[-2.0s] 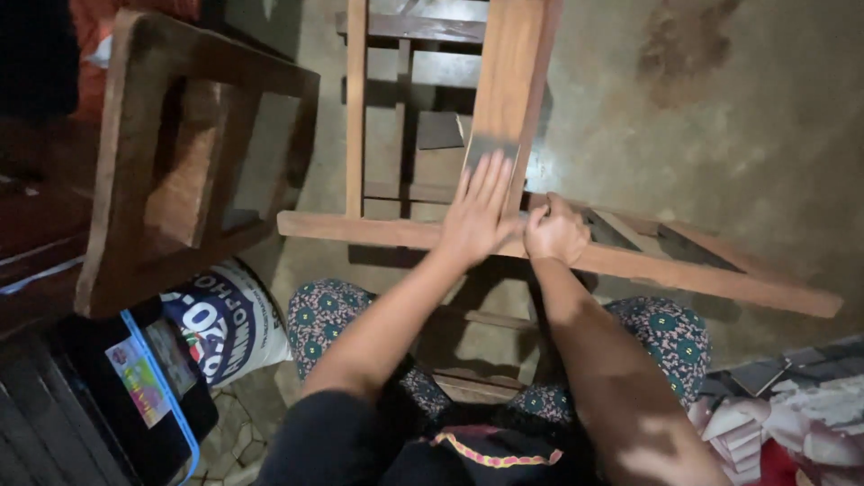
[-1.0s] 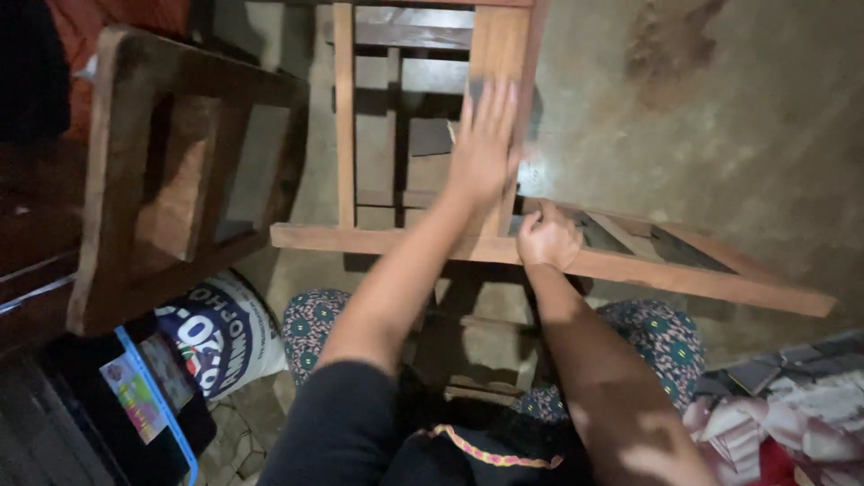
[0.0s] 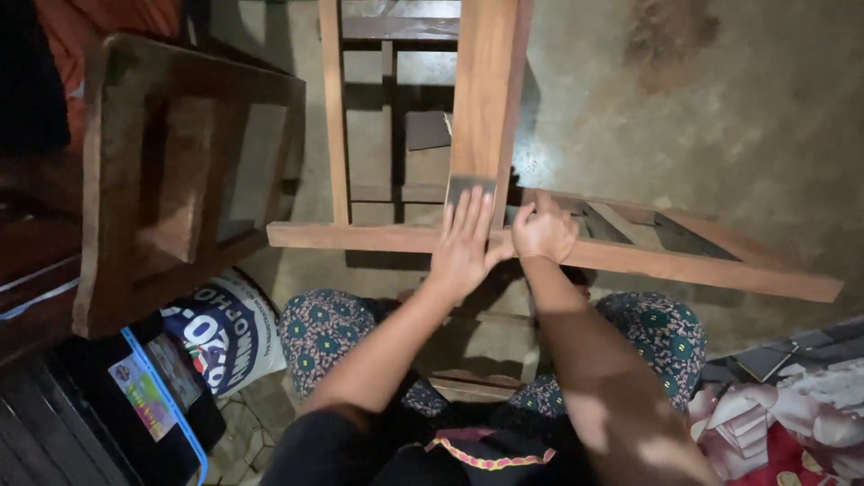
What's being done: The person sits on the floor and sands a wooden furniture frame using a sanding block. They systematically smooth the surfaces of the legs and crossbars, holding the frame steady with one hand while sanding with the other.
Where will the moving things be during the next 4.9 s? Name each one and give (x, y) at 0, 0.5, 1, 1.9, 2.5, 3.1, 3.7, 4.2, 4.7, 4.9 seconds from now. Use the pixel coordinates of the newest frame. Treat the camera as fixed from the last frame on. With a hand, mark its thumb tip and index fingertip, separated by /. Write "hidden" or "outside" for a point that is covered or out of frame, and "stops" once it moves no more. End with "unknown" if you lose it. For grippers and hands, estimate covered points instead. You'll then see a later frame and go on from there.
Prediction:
dark gray sanding block: (471, 192) (487, 25) (466, 196) (470, 192) (478, 108) (477, 34) (460, 197) (429, 201) (406, 230) (428, 220)
light wooden chair frame: (481, 135) (501, 153) (480, 140) (481, 136) (511, 134) (504, 151) (488, 135) (485, 149) stops
left hand: (510, 243)/(489, 188) (537, 92)/(505, 33) (510, 249)/(485, 195) (511, 241)/(486, 191) (528, 178)/(495, 113) (533, 103)/(498, 49) (449, 208)/(435, 184) (426, 204)/(405, 198) (399, 233)/(380, 208) (431, 213)/(400, 191)
right hand: (531, 205)/(536, 193) (529, 203)/(536, 201) (531, 208)/(538, 194) (534, 206)/(539, 189) (533, 204)/(540, 189) (531, 197)/(541, 182) (527, 199)/(562, 167) (505, 243)/(539, 194) (501, 243)/(522, 204) (501, 244)/(521, 206)

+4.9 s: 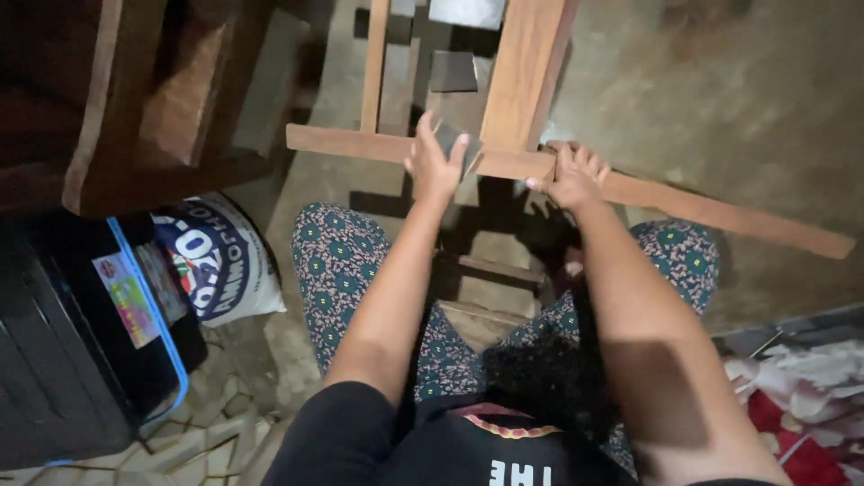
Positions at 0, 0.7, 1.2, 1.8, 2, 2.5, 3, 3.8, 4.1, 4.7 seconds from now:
dark gray sanding block: (458, 146) (503, 120) (519, 121) (484, 117) (512, 128) (501, 124) (490, 122) (483, 118) (523, 128) (520, 127)
light wooden chair frame: (520, 81) (525, 77) (525, 71) (522, 69) (522, 75) (523, 68) (522, 69) (525, 65) stops
left hand: (462, 138)/(433, 112) (517, 135)/(499, 105) (516, 126)/(510, 110) (484, 132)/(482, 107) (501, 131)/(503, 117) (509, 145)/(501, 109) (486, 119)/(482, 112) (494, 112)/(487, 117) (528, 149)/(518, 109) (521, 137)/(512, 113)

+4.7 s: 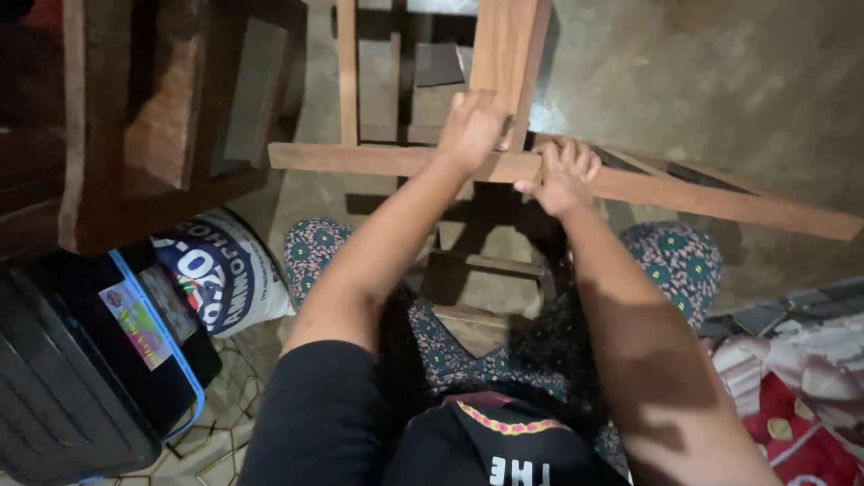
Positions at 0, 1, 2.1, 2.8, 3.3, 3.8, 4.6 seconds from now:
dark gray sanding block: (502, 130) (502, 134) (467, 136) (513, 128) (508, 123) (512, 122) (475, 127)
left hand: (505, 140)/(493, 116) (499, 146)/(490, 114) (471, 146)/(457, 128) (504, 127)/(507, 116) (510, 135)/(505, 113) (505, 117)/(499, 116) (479, 128)/(466, 120)

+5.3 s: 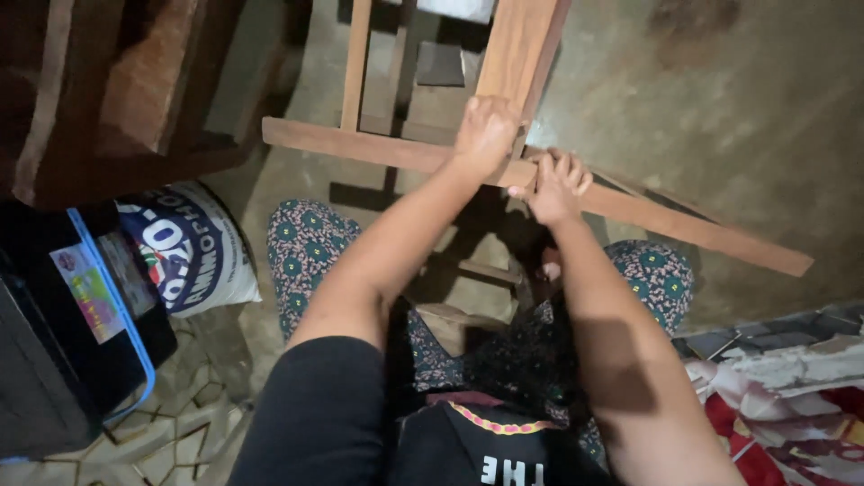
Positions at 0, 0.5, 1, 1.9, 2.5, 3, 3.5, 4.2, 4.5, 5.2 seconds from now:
dark gray sanding block: (517, 132) (522, 128) (418, 145) (424, 218) (408, 183) (483, 181) (467, 150) (524, 145) (520, 149) (525, 133)
light wooden chair frame: (514, 74) (517, 69) (515, 76) (530, 91) (541, 91) (538, 88) stops
left hand: (507, 121)/(511, 117) (525, 126)/(517, 111) (430, 140)/(402, 124) (441, 207)/(412, 202) (412, 178)/(384, 165) (484, 176)/(463, 137) (467, 141)/(438, 112) (530, 169)/(532, 137) (544, 203)/(531, 143) (537, 178)/(538, 131)
right hand: (508, 181)/(536, 156) (510, 179)/(539, 156) (511, 182)/(538, 157) (548, 177)/(551, 183) (574, 173)/(597, 134) (585, 124)/(591, 108) (579, 143)/(587, 117) (570, 145)/(570, 143) stops

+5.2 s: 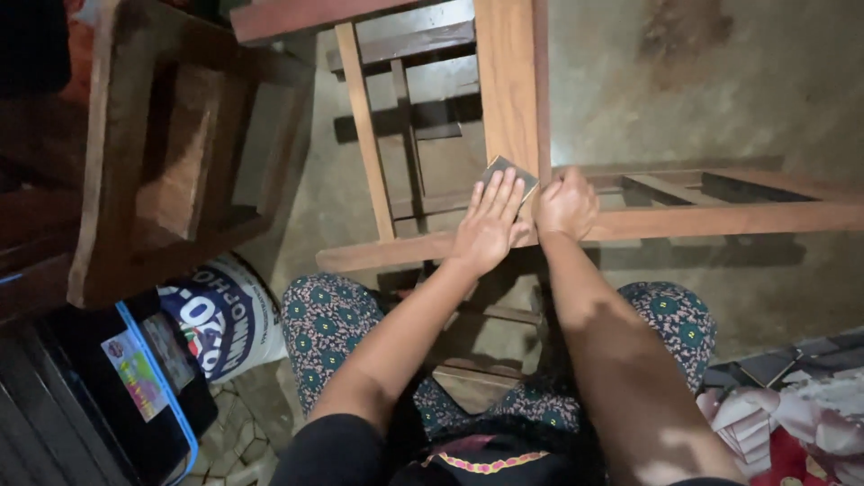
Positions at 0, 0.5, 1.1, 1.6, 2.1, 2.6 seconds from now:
dark gray sanding block: (509, 181) (504, 163) (495, 170) (507, 165) (511, 159) (502, 185)
light wooden chair frame: (513, 132) (512, 127) (512, 126) (510, 120) (516, 115) (518, 136)
left hand: (528, 221)/(521, 177) (525, 206)/(531, 182) (516, 185)/(487, 164) (515, 168)/(488, 138) (514, 167)/(482, 155) (505, 190)/(476, 173)
right hand: (560, 179)/(559, 181) (561, 179)/(561, 179) (559, 182)/(558, 180) (558, 180)/(556, 180) (548, 158)/(554, 171) (548, 181)/(562, 179)

